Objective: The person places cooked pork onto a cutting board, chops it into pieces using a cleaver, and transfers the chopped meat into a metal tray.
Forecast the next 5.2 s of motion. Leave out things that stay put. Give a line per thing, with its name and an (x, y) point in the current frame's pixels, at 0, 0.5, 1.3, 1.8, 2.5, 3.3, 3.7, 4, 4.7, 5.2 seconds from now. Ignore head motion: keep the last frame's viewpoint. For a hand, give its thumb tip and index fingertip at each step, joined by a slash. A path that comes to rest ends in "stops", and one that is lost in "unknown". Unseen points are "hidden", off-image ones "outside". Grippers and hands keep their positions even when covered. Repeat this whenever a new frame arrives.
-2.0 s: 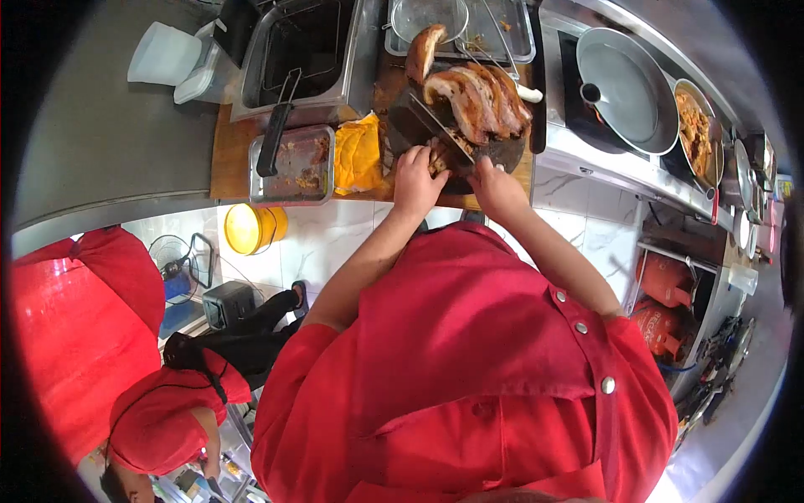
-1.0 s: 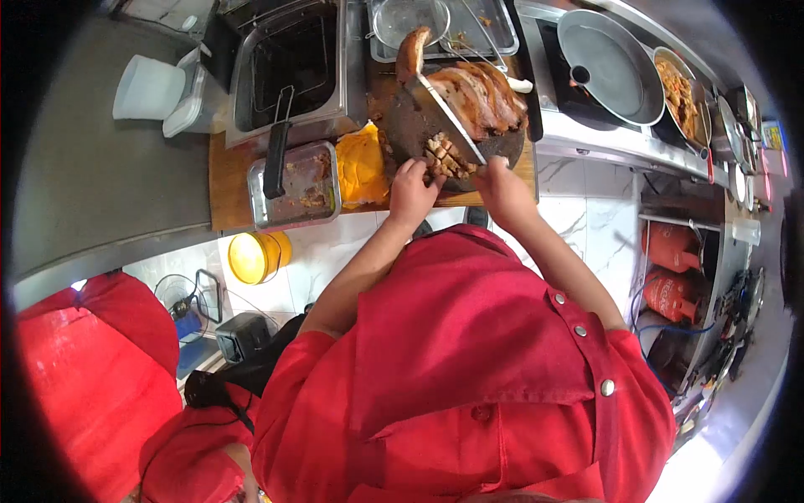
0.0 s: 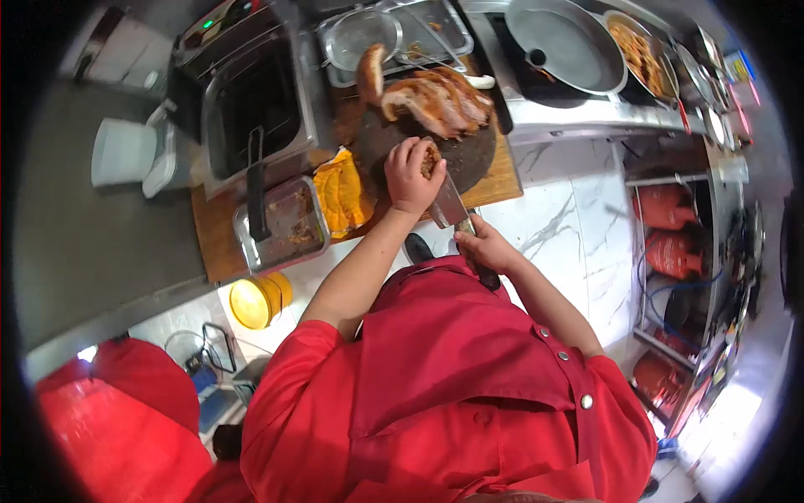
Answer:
steel cleaver: (446, 201) (329, 215) (449, 180) (557, 184) (619, 179) (416, 126) (427, 148) (434, 130) (419, 136) (424, 146)
browned chopped pork bits: (428, 161) (362, 191) (282, 235) stops
curved slice of roast pork: (413, 107) (413, 107) (413, 107) (431, 105) (433, 111) (413, 176) (404, 182) (400, 163) (413, 179) (413, 180)
left hand: (442, 162)/(428, 144) (284, 212)/(268, 208) (277, 230)/(267, 219) (416, 104)/(427, 71) (433, 112)/(431, 97) (398, 170)/(397, 176) (389, 166)/(390, 171) (424, 179)/(429, 187) (403, 197)/(404, 202) (405, 200)/(405, 202)
right hand: (453, 237)/(454, 232) (373, 251)/(380, 243) (475, 234)/(480, 230) (547, 243)/(555, 233) (594, 235)/(593, 231) (466, 177)/(474, 163) (466, 184)/(473, 173) (471, 171)/(478, 160) (460, 185)/(466, 174) (461, 189)/(467, 179)

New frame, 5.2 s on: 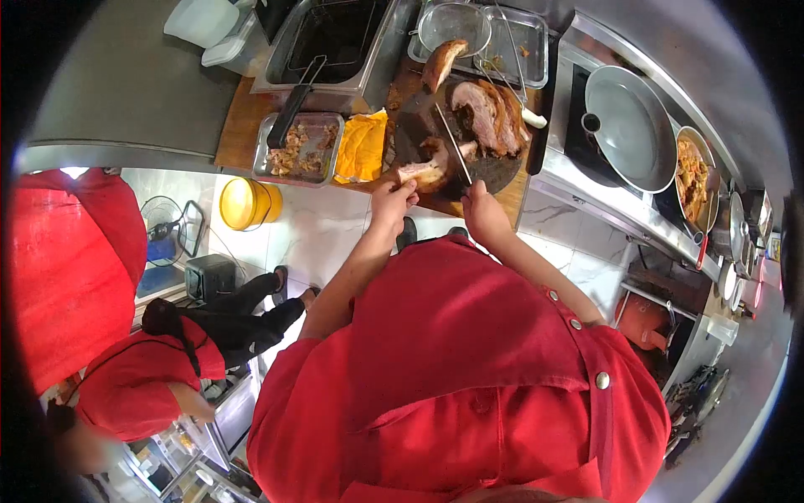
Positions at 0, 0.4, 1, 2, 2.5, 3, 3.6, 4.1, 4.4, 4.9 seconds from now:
steel cleaver: (452, 143) (457, 101) (462, 129) (428, 128) (436, 142) (443, 153) (446, 154) (447, 153) (446, 154) (475, 135)
curved slice of roast pork: (427, 167) (433, 163) (429, 145) (425, 146) (432, 149) (414, 147) (262, 149) (272, 142) (279, 137) (274, 153)
left hand: (412, 180)/(411, 182) (420, 177)/(417, 172) (413, 139)/(412, 129) (420, 154)/(405, 144) (433, 166)/(407, 153) (421, 155)/(408, 155) (268, 148)/(260, 145) (291, 151)/(282, 150) (282, 144)/(278, 141) (284, 159)/(274, 157)
right hand: (463, 197)/(473, 191) (469, 177)/(481, 168) (471, 184)/(482, 178) (447, 179)/(456, 172) (461, 196)/(471, 185) (467, 202)/(477, 192) (468, 203)/(478, 193) (469, 204)/(477, 192) (467, 201)/(478, 193) (484, 201)/(497, 197)

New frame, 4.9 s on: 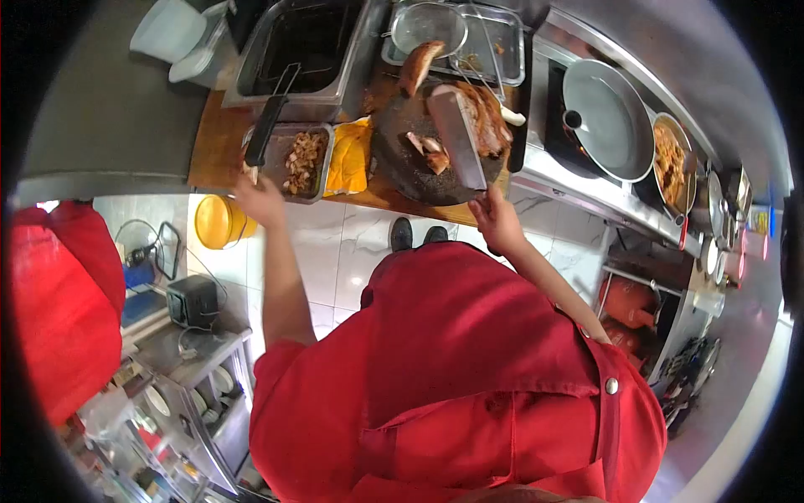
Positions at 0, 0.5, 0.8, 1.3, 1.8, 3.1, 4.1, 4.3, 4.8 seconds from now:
steel cleaver: (457, 138) (489, 121) (489, 122) (494, 124) (471, 139) (422, 128) (423, 148) (429, 144) (432, 129)
small pork chunk: (433, 156) (446, 147) (452, 145) (453, 157) (434, 152) (421, 162) (429, 181) (434, 183) (435, 176)
left hand: (262, 175)/(251, 173) (449, 161)/(448, 138) (453, 156)/(443, 142) (450, 162)/(453, 145) (409, 139)/(395, 125) (414, 169)/(413, 164) (416, 169)/(412, 163) (439, 182)/(431, 169) (431, 181)/(425, 178)
right hand: (471, 204)/(483, 199) (494, 185)/(504, 183) (492, 185)/(499, 181) (492, 182)/(502, 184) (485, 196)/(496, 190) (450, 187)/(459, 175) (453, 196)/(462, 189) (457, 193)/(467, 186) (453, 191)/(464, 182)

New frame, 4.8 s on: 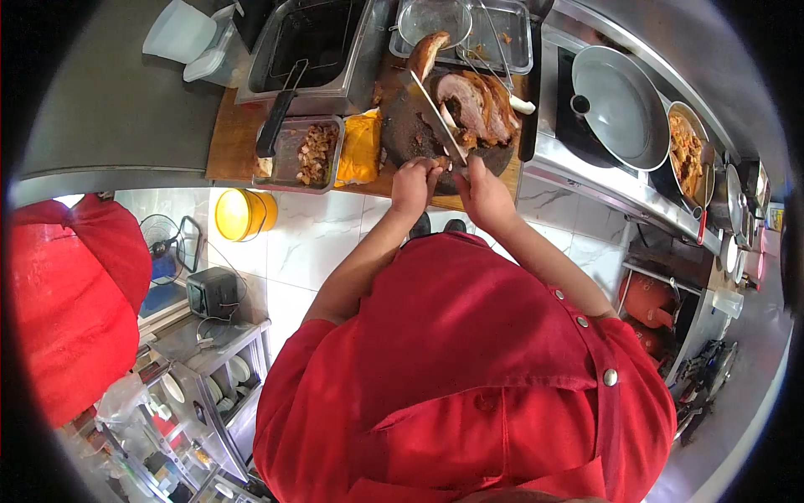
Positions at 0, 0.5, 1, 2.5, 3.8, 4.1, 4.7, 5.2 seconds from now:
steel cleaver: (436, 117) (430, 143) (423, 148) (461, 144) (416, 123) (411, 143) (424, 116) (431, 128)
small pork chunk: (441, 163) hidden hidden (400, 112) (399, 182) (401, 184) (399, 172) (401, 170)
left hand: (439, 170)/(433, 167) (435, 171)/(434, 169) (431, 171)/(429, 173) (390, 106)/(391, 103) (401, 186)/(396, 171) (396, 181)/(392, 179) (399, 172)/(393, 167) (401, 172)/(396, 165)
right hand: (458, 178)/(470, 169) (458, 188)/(469, 179) (454, 195)/(463, 185) (483, 194)/(492, 189) (443, 181)/(455, 172) (443, 188)/(455, 180) (448, 177)/(463, 169) (460, 175)/(470, 167)

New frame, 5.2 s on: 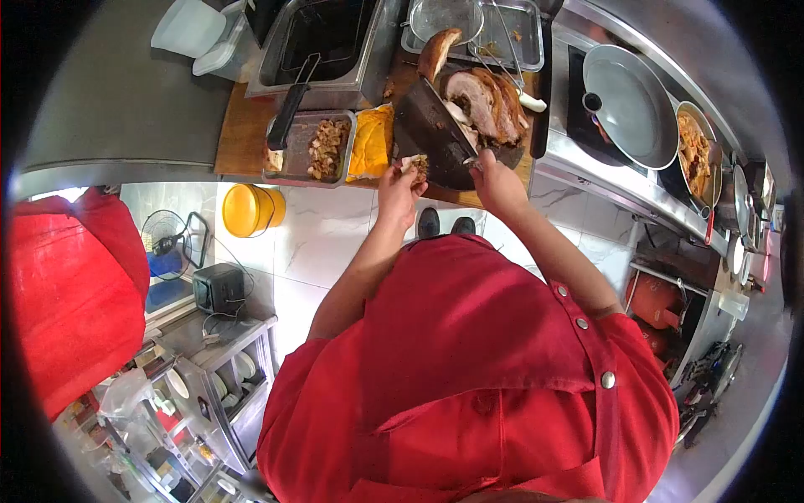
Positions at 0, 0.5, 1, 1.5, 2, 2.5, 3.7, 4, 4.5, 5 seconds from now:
steel cleaver: (445, 123) (439, 131) (436, 118) (438, 107) (428, 105) (421, 135) (466, 118) (505, 130) (488, 149) (475, 149)
small pork chunk: (415, 165) (429, 155) (437, 158) (436, 155) (434, 151) hidden hidden hidden hidden hidden
pale strip of pork fat: (457, 113) (457, 113) (457, 113) (457, 113) (457, 113) (457, 113) (458, 115) (459, 115) (448, 102) (394, 103)
left hand: (413, 167)/(409, 160) (424, 159)/(417, 153) (426, 163)/(422, 161) (426, 162)/(422, 158) (430, 164)/(425, 159) (428, 166)/(428, 163) (423, 139)/(427, 130) (451, 115)/(452, 97) (445, 110)/(436, 100) (401, 109)/(402, 113)
right hand: (473, 171)/(483, 163) (464, 180)/(475, 174) (463, 170)/(474, 162) (463, 161)/(475, 154) (459, 167)/(471, 154) (455, 178)/(466, 168) (485, 180)/(498, 176) (518, 199)/(528, 198) (513, 206)/(521, 199) (510, 201)/(518, 192)

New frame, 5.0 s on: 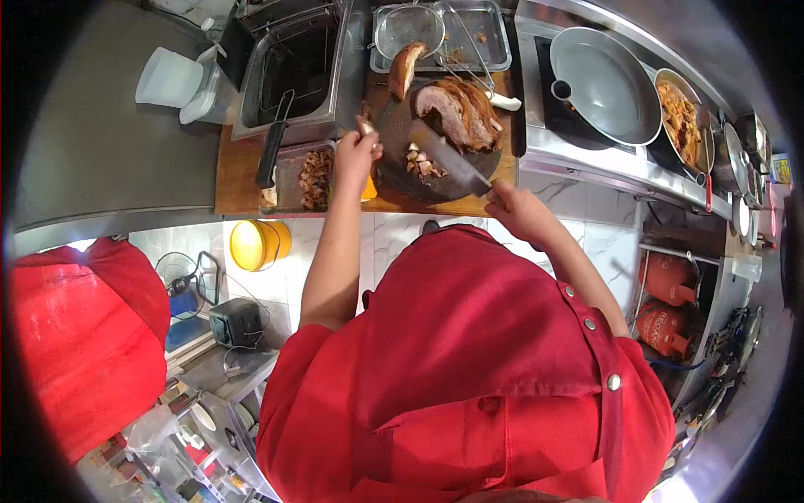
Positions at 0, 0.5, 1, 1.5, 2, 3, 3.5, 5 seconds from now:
steel cleaver: (450, 160) (434, 150) (411, 153) (406, 144) (394, 133) (472, 138) (490, 171) (351, 182)
pale strip of pork fat: (366, 128) (421, 175) (417, 178) (417, 180) (422, 180) hidden hidden hidden
pile of pinkish pork cubes: (423, 163) (423, 163) (423, 163) (423, 163) (423, 163) (442, 149) (459, 149) hidden
left hand: (375, 132)/(377, 136) (423, 183)/(415, 174) (415, 191)/(414, 190) (417, 194)/(415, 193) (419, 190)/(418, 188) (416, 149)/(419, 141) (444, 152)/(436, 132) (309, 161)/(303, 164)
right hand: (492, 205)/(499, 194) (469, 194)/(477, 185) (447, 194)/(456, 184) (441, 190)/(451, 178) (435, 186)/(444, 175) (500, 199)/(511, 191) (527, 219)/(533, 210) (388, 221)/(394, 214)

